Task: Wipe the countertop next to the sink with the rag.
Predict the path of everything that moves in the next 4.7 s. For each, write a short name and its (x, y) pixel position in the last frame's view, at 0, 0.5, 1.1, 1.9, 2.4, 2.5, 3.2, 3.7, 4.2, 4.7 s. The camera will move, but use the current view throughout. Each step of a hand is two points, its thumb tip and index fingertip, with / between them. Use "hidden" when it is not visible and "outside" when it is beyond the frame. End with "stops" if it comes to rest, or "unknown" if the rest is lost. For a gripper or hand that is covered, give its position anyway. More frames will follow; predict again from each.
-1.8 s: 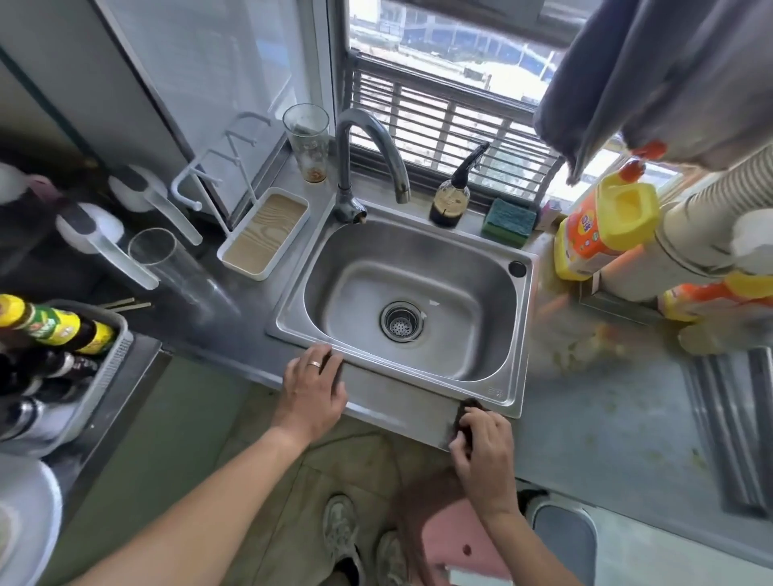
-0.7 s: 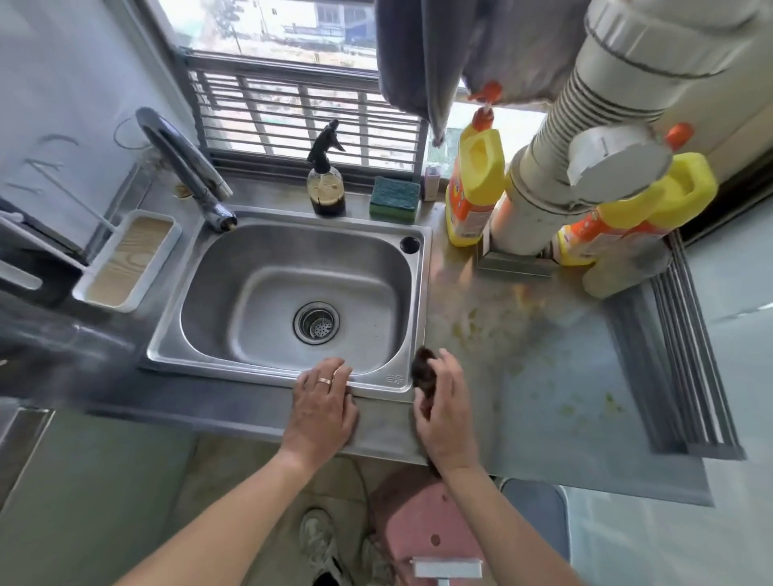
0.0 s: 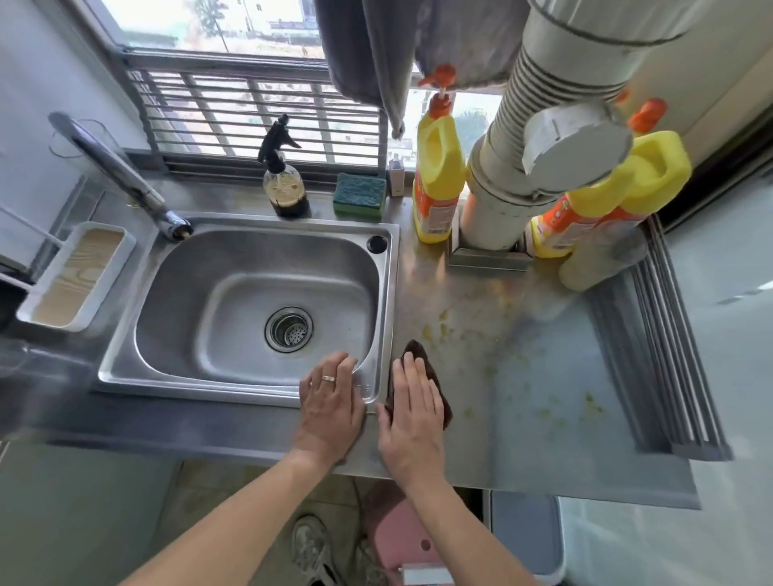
dark brown rag: (419, 377) (440, 311) (467, 365) (507, 308) (495, 378) (496, 375) (624, 374) (597, 363) (557, 336) (595, 321)
left hand: (356, 390)/(355, 367) (383, 383)/(376, 354) (417, 358)/(413, 325) (420, 356)/(413, 324) (446, 377)/(444, 348) (452, 383)/(451, 357) (461, 388)/(453, 362) (459, 368)/(449, 342) (460, 359)/(449, 345) (451, 337)/(439, 325)
right hand: (382, 405)/(400, 363) (422, 333)/(424, 302) (462, 388)/(479, 350) (503, 324)/(523, 293) (473, 386)/(474, 346) (477, 382)/(477, 345) (618, 398)/(627, 369) (583, 364)/(606, 337) (552, 358)/(567, 325) (587, 327)/(619, 301)

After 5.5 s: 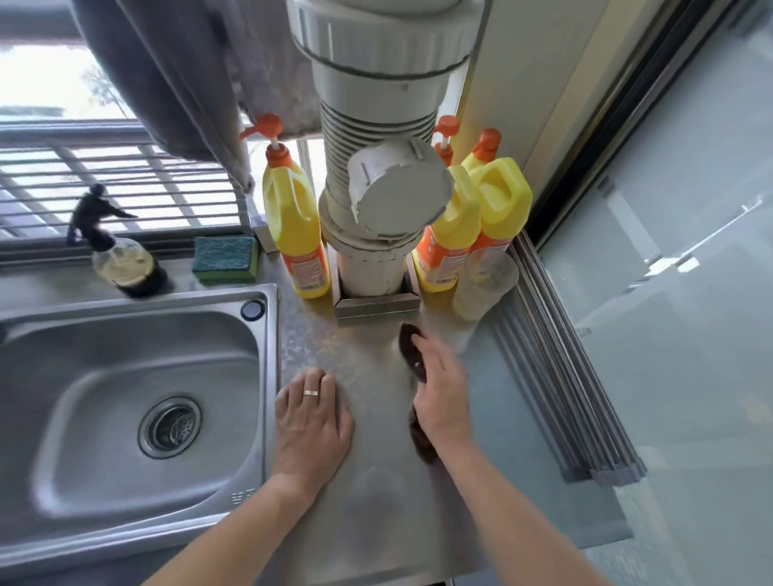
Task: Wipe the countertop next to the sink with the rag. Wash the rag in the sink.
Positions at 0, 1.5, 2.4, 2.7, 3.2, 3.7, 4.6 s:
dark brown rag: (414, 369) (353, 406) (317, 374) (305, 376) (282, 355) (71, 442) (44, 377)
small brass faucet knob: outside outside outside outside outside outside (8, 346)
left hand: (340, 407)/(331, 393) (326, 470)/(323, 453) (291, 509)/(293, 471) (286, 499)/(293, 470) (221, 477)/(231, 456) (28, 458)/(30, 454) outside
right hand: (421, 377)/(420, 340) (362, 436)/(342, 397) (319, 378)/(311, 341) (315, 388)/(306, 354) (284, 367)/(278, 341) (24, 386)/(40, 401) outside/(20, 360)

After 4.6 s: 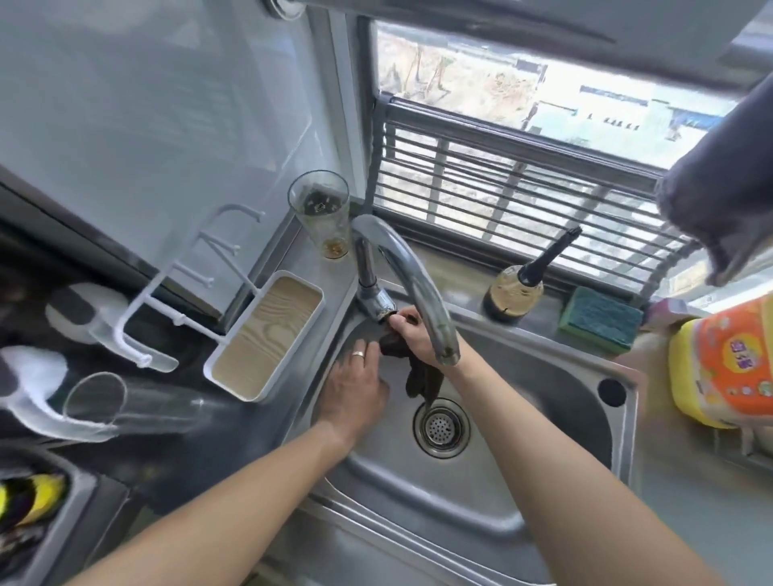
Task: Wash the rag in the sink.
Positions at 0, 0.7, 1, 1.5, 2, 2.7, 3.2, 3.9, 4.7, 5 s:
dark brown rag: (414, 365) (422, 408) (428, 403) (437, 419) (436, 417) (417, 419) (420, 402) (430, 397) (421, 408) (414, 398)
left hand: (375, 382)/(375, 354) (406, 390)/(403, 372) (433, 415)/(425, 385) (418, 392)/(445, 416) (428, 404)/(412, 388) (405, 381)/(430, 402) (411, 365)/(443, 385) (415, 378)/(433, 390) (426, 386)/(427, 392) (405, 361)/(423, 378)
right hand: (385, 333)/(396, 337) (419, 390)/(428, 381) (429, 398)/(430, 387) (453, 417)/(439, 384) (448, 380)/(444, 395) (419, 404)/(431, 393) (423, 389)/(424, 402) (427, 385)/(439, 384) (431, 374)/(423, 382) (408, 361)/(410, 380)

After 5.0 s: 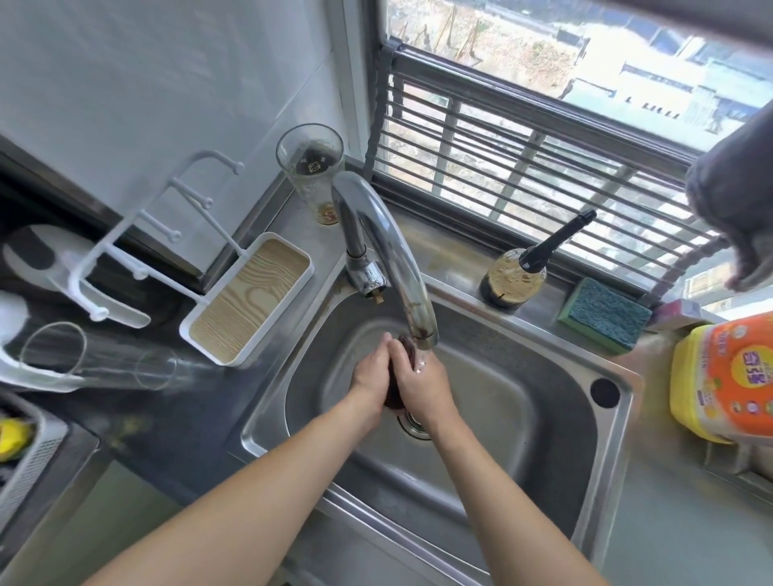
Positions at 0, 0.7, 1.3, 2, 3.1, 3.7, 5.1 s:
dark brown rag: (396, 378) (399, 386) (401, 374) (396, 361) (397, 383) (407, 384) (396, 365)
left hand: (392, 339)/(409, 359) (399, 369)/(411, 366) (402, 363)/(395, 350) (414, 369)/(398, 335) (383, 333)/(405, 362) (395, 369)/(404, 358) (381, 349)/(396, 356)
right hand: (393, 341)/(394, 360) (396, 368)/(402, 358) (393, 308)/(403, 326) (380, 298)/(396, 310) (399, 348)/(403, 377) (428, 345)/(425, 360) (418, 341)/(419, 336)

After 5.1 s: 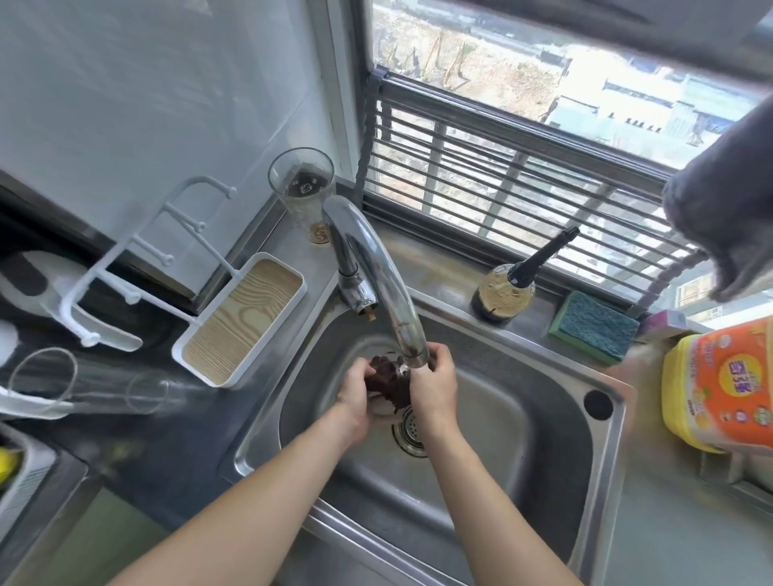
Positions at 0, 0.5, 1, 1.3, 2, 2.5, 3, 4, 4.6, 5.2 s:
dark brown rag: (390, 382) (397, 387) (404, 396) (386, 386) (395, 404) (394, 391) (411, 404) (412, 411) (413, 413) (390, 407)
left hand: (375, 366)/(390, 372) (390, 368)/(410, 384) (405, 370)/(408, 384) (378, 348)/(386, 358) (392, 373)/(405, 390) (386, 374)/(393, 363) (416, 382)/(419, 400) (419, 385)/(417, 393) (421, 383)/(421, 397) (396, 357)/(401, 378)
right hand: (411, 357)/(412, 352) (412, 361)/(420, 355) (420, 356)/(425, 365) (386, 375)/(387, 388) (423, 358)/(417, 365) (414, 364)/(406, 372) (441, 361)/(431, 378) (446, 363)/(436, 378) (437, 378)/(426, 397) (399, 395)/(395, 404)

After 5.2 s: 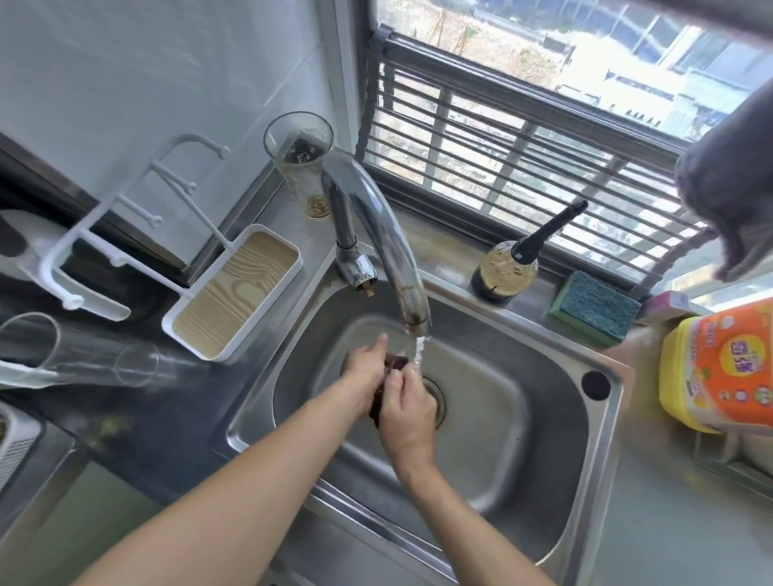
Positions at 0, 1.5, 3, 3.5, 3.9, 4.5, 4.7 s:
dark brown rag: (386, 384) (404, 400) (387, 384) (386, 391) (411, 391) (405, 386) (397, 412)
left hand: (394, 335)/(398, 356) (414, 355)/(420, 375) (379, 345)/(390, 367) (391, 354)/(403, 376) (390, 400)/(405, 377) (380, 362)/(389, 357) (411, 358)/(418, 377)
right hand: (396, 372)/(391, 381) (442, 352)/(425, 375) (401, 369)/(403, 391) (391, 379)/(387, 404) (423, 347)/(437, 366) (430, 368)/(431, 367) (417, 359)/(419, 385)

